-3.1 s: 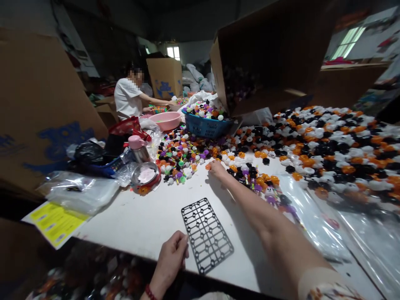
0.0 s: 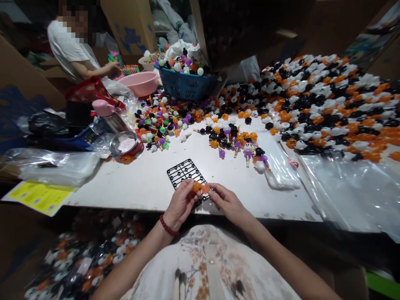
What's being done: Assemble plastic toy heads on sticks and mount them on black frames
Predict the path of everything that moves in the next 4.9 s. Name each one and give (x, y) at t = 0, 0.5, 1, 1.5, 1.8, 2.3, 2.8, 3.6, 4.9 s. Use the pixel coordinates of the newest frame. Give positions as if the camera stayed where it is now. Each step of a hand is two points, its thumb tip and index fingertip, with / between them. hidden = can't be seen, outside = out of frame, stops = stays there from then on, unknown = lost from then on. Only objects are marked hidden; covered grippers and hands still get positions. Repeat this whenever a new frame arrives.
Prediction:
orange pumpkin toy head: (196, 187) (197, 188) (199, 193) (198, 197) (200, 201) (205, 204) (206, 195) (207, 201) (209, 205)
orange toy stick: (206, 189) (208, 189) (207, 190) (210, 197) (211, 197) (211, 200) (212, 199) (212, 207) (213, 207)
left hand: (195, 181)/(194, 183) (199, 183)/(199, 185) (205, 191)/(205, 188) (207, 199)/(207, 197) (207, 193)/(206, 196) (211, 194)/(208, 200) (204, 186)/(205, 191) (208, 190)/(207, 198) (206, 190)/(205, 198)
right hand: (209, 191)/(204, 187) (212, 192)/(208, 187) (211, 193)/(206, 187) (214, 197)/(208, 193) (213, 200)/(210, 189) (212, 203)/(207, 197) (214, 201)/(210, 197) (212, 207)/(212, 207) (210, 206)/(211, 204)

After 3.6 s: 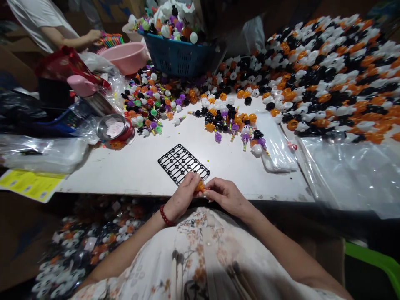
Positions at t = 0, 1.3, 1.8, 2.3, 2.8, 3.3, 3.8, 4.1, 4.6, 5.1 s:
orange pumpkin toy head: (199, 186) (201, 189) (186, 172) (189, 167) (173, 170) (152, 161) (150, 165) (153, 164) (156, 165) (159, 167)
orange toy stick: (204, 192) (205, 191) (200, 175) (198, 202) hidden hidden hidden hidden hidden hidden
white toy stick: (179, 121) (179, 121) (179, 121) (179, 121) (179, 121) (179, 121) (164, 142) (160, 162) (163, 162) (163, 164)
left hand: (200, 175)/(200, 183) (199, 175)/(198, 183) (190, 166)/(188, 165) (192, 167)/(189, 164) (176, 164)/(175, 164) (152, 157)/(154, 159) (142, 159)/(151, 162) (146, 158)/(152, 163) (150, 157)/(155, 165) (152, 158)/(158, 166)
right hand: (204, 191)/(205, 191) (202, 190)/(203, 188) (202, 182)/(202, 167) (208, 175)/(203, 170) (209, 185)/(204, 187) (186, 133)/(181, 130) (167, 143)/(163, 139) (164, 163)/(159, 162) (167, 163)/(163, 163) (164, 164)/(164, 166)

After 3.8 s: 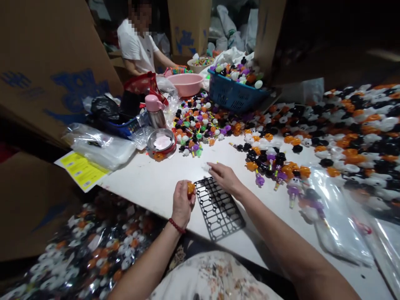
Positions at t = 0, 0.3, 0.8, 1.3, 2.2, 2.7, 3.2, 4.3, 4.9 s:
black plastic grid frame: (218, 207) (218, 207) (218, 207) (218, 207) (218, 207) (217, 198) (229, 200) (237, 201) (238, 201)
orange pumpkin toy head: (191, 188) (194, 189) (196, 191) (198, 193) (256, 177) (287, 185) (267, 191) (235, 197) (217, 199)
white toy stick: (206, 167) (203, 190) (204, 190) (205, 193) (252, 194) (280, 198) (267, 202) (234, 207) (216, 208)
left hand: (186, 180)/(190, 184) (191, 181)/(192, 187) (194, 182)/(194, 189) (196, 183)/(196, 191) (201, 186)/(199, 184) (215, 206)/(218, 195) (241, 216)/(234, 197) (210, 210)/(212, 202) (208, 208)/(208, 209)
right hand: (210, 169)/(206, 164) (207, 193)/(201, 189) (209, 193)/(204, 191) (206, 194)/(204, 195) (251, 194)/(246, 201) (277, 202)/(266, 203) (265, 211)/(261, 207) (229, 212)/(230, 212) (212, 208)/(211, 208)

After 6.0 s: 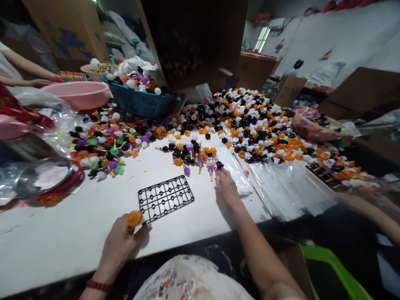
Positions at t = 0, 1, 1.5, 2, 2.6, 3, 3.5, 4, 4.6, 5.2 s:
black-headed purple stick toy: (221, 168) (166, 183) (149, 194) (139, 202) (139, 204) (134, 202) (133, 201) (137, 201) (134, 203) (141, 201)
white-headed orange stick toy: (221, 180) (221, 180) (221, 180) (221, 180) (221, 180) (209, 166) (201, 183) (168, 184) (145, 188) (143, 189)
left hand: (147, 222)/(140, 218) (146, 220)/(142, 221) (144, 222)/(141, 226) (145, 220)/(144, 220) (144, 220)/(143, 221) (145, 219)/(141, 218) (145, 220)/(141, 215) (144, 227)/(140, 216) (122, 204)/(134, 191) (134, 199)/(143, 183)
right hand: (215, 180)/(212, 177) (165, 200)/(166, 201) (141, 209)/(143, 205) (143, 209)/(140, 205) (143, 212)/(140, 209) (206, 178)/(200, 172) (206, 180)/(203, 178) (162, 197)/(162, 195) (143, 198)/(141, 196) (146, 198)/(142, 195)

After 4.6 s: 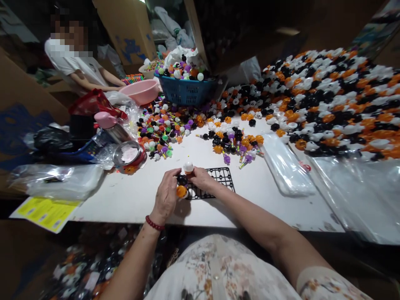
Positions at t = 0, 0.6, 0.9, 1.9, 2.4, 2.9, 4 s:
orange pumpkin toy head: (181, 192) (185, 190) (184, 190) (186, 191) (183, 189) (183, 183) (183, 183)
white-headed purple stick toy: (242, 151) (242, 151) (242, 151) (190, 160) (187, 161) (187, 156) (187, 156)
orange-headed stick toy: hidden hidden hidden hidden hidden (244, 147) (204, 180)
left hand: (174, 179)/(181, 170) (183, 177)/(188, 164) (182, 176)/(187, 164) (185, 176)/(188, 161) (183, 172)/(184, 157) (210, 217)/(217, 204) (201, 205)/(200, 190)
right hand: (187, 177)/(185, 175) (189, 178)/(186, 175) (231, 161)/(233, 159) (189, 169)/(187, 167) (189, 170)/(186, 169) (240, 153)/(241, 151) (205, 185)/(202, 184)

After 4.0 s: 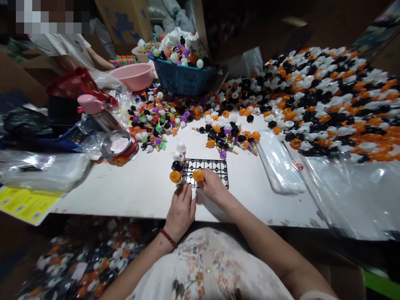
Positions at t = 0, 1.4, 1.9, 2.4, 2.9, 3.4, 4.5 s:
orange-headed stick toy: (198, 176) (184, 179) (184, 179) hidden hidden hidden hidden
black-headed stick toy: hidden (222, 143) (219, 150) (219, 152) (202, 157) (188, 170) hidden
purple toy stick: (223, 153) hidden (218, 158) (221, 158) (219, 161) stops
left hand: (194, 200)/(194, 185) (190, 200)/(196, 191) (183, 207)/(193, 197) (185, 186)/(193, 173) (181, 182)/(187, 166) (183, 181)/(188, 164) (186, 180)/(192, 163)
right hand: (199, 180)/(196, 179) (217, 153)/(216, 153) (218, 155)/(220, 152) (222, 154)/(220, 157) (195, 170)/(195, 169) (190, 177)/(185, 177) (228, 141)/(229, 141)

